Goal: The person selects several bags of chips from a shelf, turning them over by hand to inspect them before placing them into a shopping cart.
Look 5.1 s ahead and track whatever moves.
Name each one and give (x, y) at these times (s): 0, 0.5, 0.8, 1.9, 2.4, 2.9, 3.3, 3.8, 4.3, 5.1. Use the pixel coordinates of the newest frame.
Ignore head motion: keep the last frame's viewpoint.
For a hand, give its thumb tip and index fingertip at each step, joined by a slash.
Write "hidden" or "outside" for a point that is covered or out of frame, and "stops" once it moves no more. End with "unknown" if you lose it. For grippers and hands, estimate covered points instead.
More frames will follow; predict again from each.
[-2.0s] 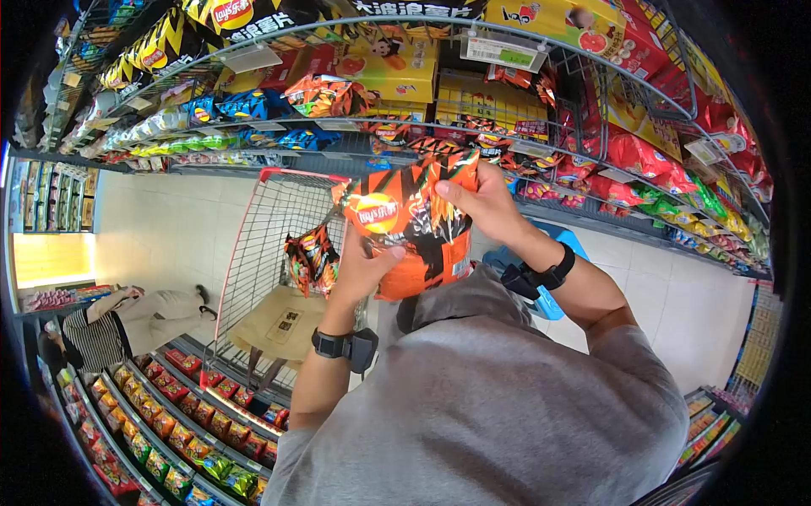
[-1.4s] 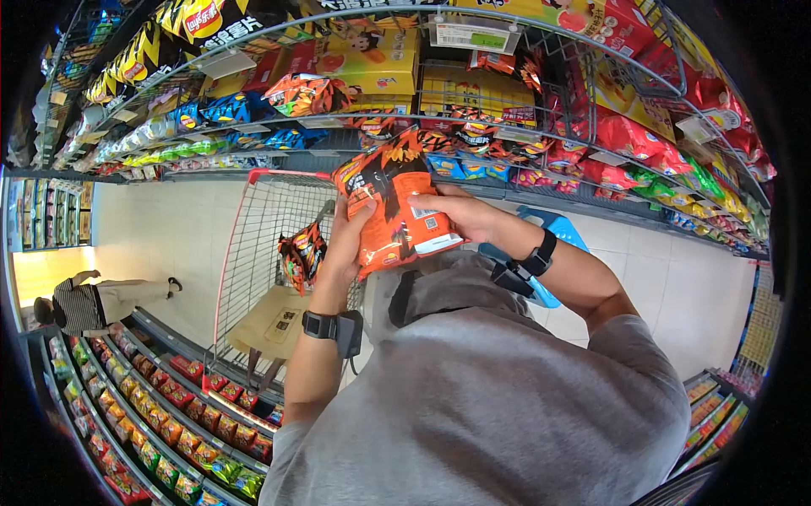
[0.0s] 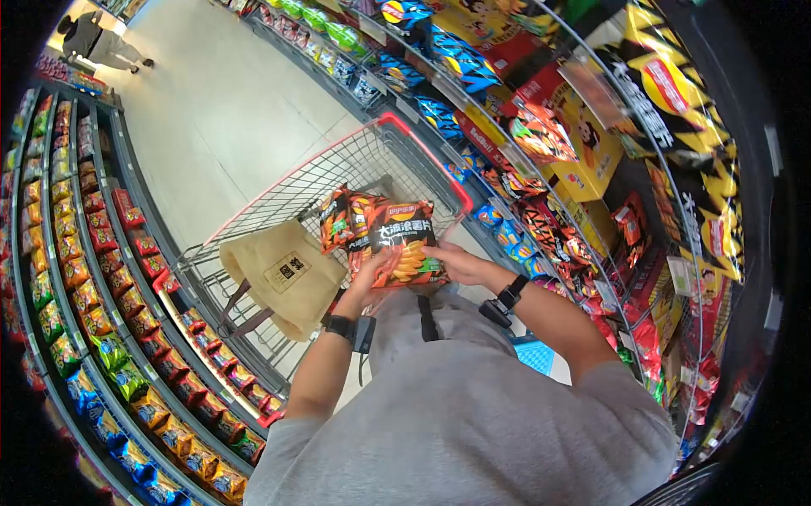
orange Lay's chip bag: (403, 243) (388, 216) (380, 218) hidden hidden hidden (348, 163) stops
orange Lay's chip bag: (541, 132) (541, 132) (541, 132) (603, 217) (554, 220) (423, 191) (381, 218) (400, 212) (402, 228) (422, 208)
left hand: (388, 251)/(396, 250) (370, 240)/(368, 233) (366, 222)/(363, 211) (592, 212)/(602, 201) (562, 177)/(549, 180) (367, 118)/(381, 119) (350, 183)/(355, 175) (363, 171)/(380, 175) (378, 198)/(386, 183) (414, 211)/(405, 177)
right hand: (424, 252)/(415, 248) (405, 235)/(410, 230) (476, 200)/(476, 195) (640, 248)/(638, 249) (604, 236)/(608, 225) (433, 212)/(446, 184) (389, 209)/(389, 189) (409, 218)/(417, 189) (439, 246)/(404, 217) (449, 212)/(474, 176)

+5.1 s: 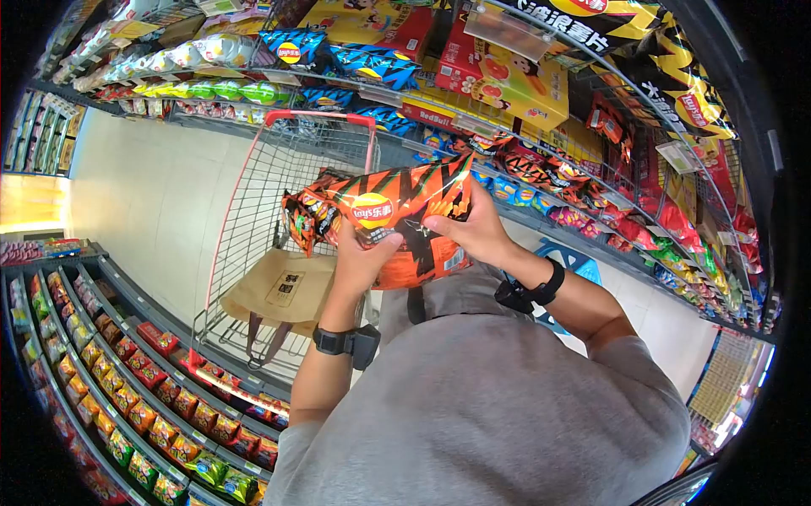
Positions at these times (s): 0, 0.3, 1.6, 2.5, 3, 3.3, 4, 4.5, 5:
orange Lay's chip bag: (405, 224) (405, 225) (400, 214) (317, 258) (305, 271) (316, 257) stops
left hand: (398, 234)/(375, 207) (394, 236)/(371, 210) (381, 217)/(374, 201) (311, 265)/(322, 258) (305, 277)/(300, 273) (320, 270)/(299, 259) (427, 219)/(418, 191) (360, 75)/(342, 57) (339, 63)/(334, 47)
right hand: (427, 223)/(435, 176) (426, 225)/(435, 174) (416, 205)/(409, 198) (336, 264)/(340, 253) (359, 279)/(346, 264) unknown

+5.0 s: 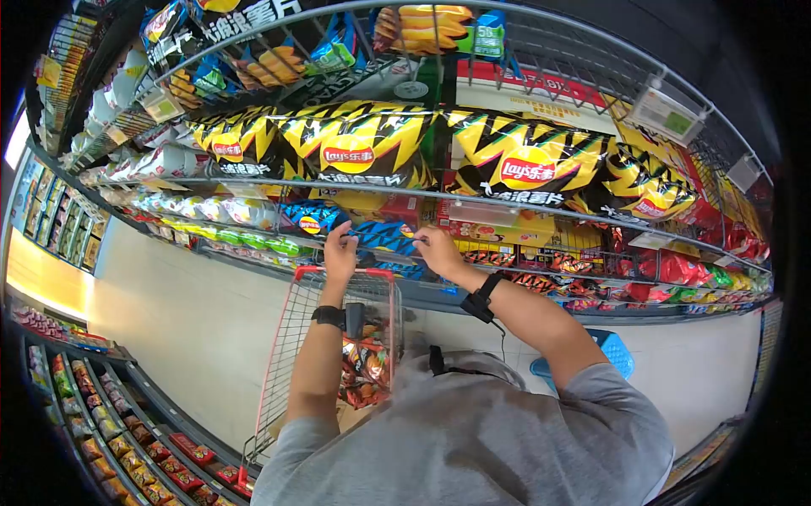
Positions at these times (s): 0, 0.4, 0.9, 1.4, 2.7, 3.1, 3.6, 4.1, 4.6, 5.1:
blue Lay's chip bag: (383, 237) (431, 254) (482, 337) (452, 340) (437, 311) (393, 331) (418, 338) (423, 338) (420, 344) (417, 319)
left hand: (354, 238)/(348, 222) (390, 268)/(386, 264) (457, 324)/(450, 325) (446, 345)/(409, 318) (419, 342)/(410, 324) (388, 343)/(378, 332) (411, 355)/(397, 336) (408, 349)/(402, 337) (402, 349)/(403, 344) (409, 350)/(390, 332)
right hand: (416, 243)/(418, 239) (473, 255)/(476, 254) (512, 366)/(487, 330) (468, 357)/(458, 336) (438, 326)/(445, 306) (419, 336)/(419, 308) (422, 340)/(424, 322) (429, 345)/(429, 333) (425, 346)/(420, 341) (411, 349)/(420, 316)

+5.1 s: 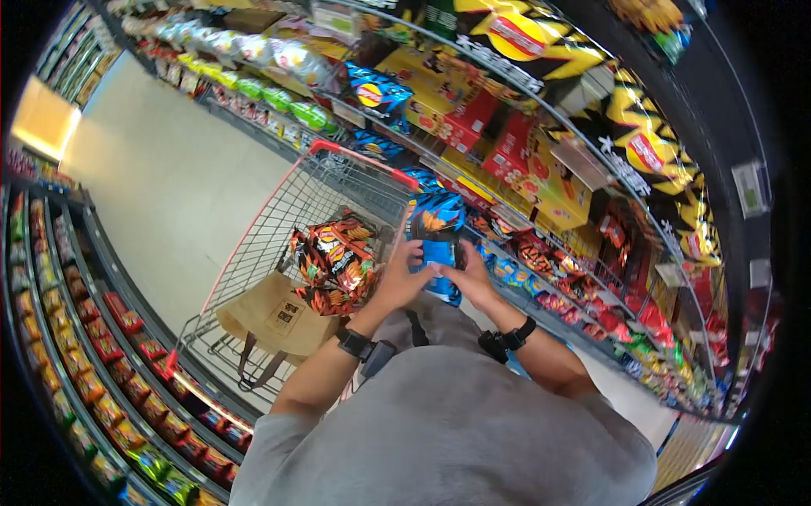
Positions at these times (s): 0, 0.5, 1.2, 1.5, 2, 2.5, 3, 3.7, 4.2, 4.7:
blue Lay's chip bag: (437, 240) (362, 258) (334, 300) (329, 298) (319, 295) stops
blue Lay's chip bag: (376, 96) (376, 96) (376, 96) (380, 94) (387, 99) (438, 246) (479, 289) (548, 338) (562, 341) (547, 323)
left hand: (432, 267)/(414, 241) (350, 268)/(345, 264) (320, 298)/(306, 291) (349, 215)/(344, 209) (373, 192)/(374, 182) (426, 249)/(417, 200) (490, 280)/(489, 257) (576, 348)/(566, 334) (577, 360)/(578, 337) (565, 362)/(561, 334)
right hand: (437, 267)/(452, 237) (382, 272)/(386, 248) (389, 230)/(388, 223) (401, 116)/(415, 97) (414, 100)/(415, 97) (490, 209)/(488, 205) (519, 311)/(520, 284) (592, 361)/(575, 352) (599, 372)/(590, 356) (581, 391)/(593, 358)

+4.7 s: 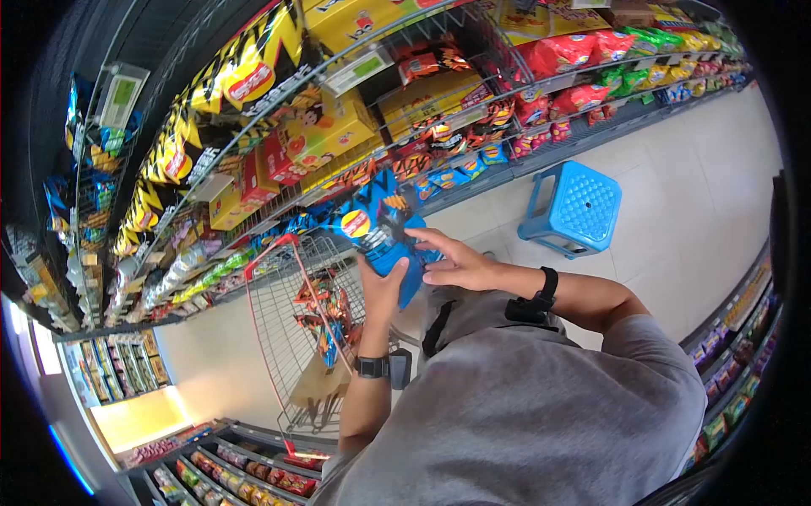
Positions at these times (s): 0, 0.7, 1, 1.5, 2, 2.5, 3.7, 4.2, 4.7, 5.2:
blue Lay's chip bag: (387, 234) (423, 244) (441, 237) (420, 253) (398, 270) (339, 274) (308, 324) hidden hidden hidden
yellow and black Lay's chip bag: (250, 70) (250, 70) (250, 70) (250, 70) (250, 70) (250, 70) (250, 70) (250, 70) (246, 61) (249, 155)
left hand: (402, 259)/(376, 241) (425, 275)/(409, 252) (441, 264)/(427, 239) (394, 258)/(404, 252) (372, 285)/(374, 276) (328, 301)/(315, 289) (287, 315)/(281, 308) (225, 180)/(210, 154) (222, 124)/(180, 115) (182, 260)/(160, 200)
right hand: (426, 278)/(410, 232) (447, 244)/(439, 214) (471, 222)/(462, 206) (439, 248)/(431, 249) (392, 259)/(392, 261) (324, 297)/(321, 267) (315, 277)/(320, 275) (321, 121)/(313, 96) (291, 65)/outside (318, 163)/(288, 89)

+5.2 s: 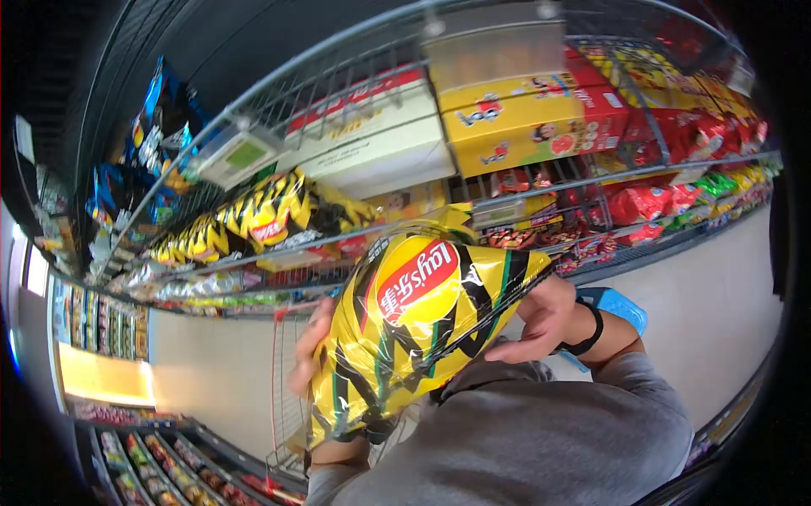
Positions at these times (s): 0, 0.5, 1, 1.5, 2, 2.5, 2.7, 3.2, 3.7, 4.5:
yellow and black Lay's chip bag: (412, 316) (330, 355) (336, 362) (336, 358) (312, 337) (319, 348) (314, 343) (317, 348) (331, 350) (329, 354)
left hand: (326, 404)/(294, 327) (293, 369)/(278, 343) (317, 365)/(317, 353) (315, 363)/(308, 357) (319, 347)/(315, 333) (315, 374)/(315, 350) (312, 371)/(304, 345) (319, 370)/(311, 351) (302, 350)/(314, 344) (308, 356)/(314, 348)
right hand: (486, 355)/(486, 286) (365, 373)/(349, 311) (328, 346)/(338, 338) (328, 355)/(338, 343) (318, 368)/(306, 337) (317, 344)/(325, 319) (319, 350)/(323, 314) (317, 338)/(316, 318) (326, 343)/(334, 342) (319, 343)/(327, 348)

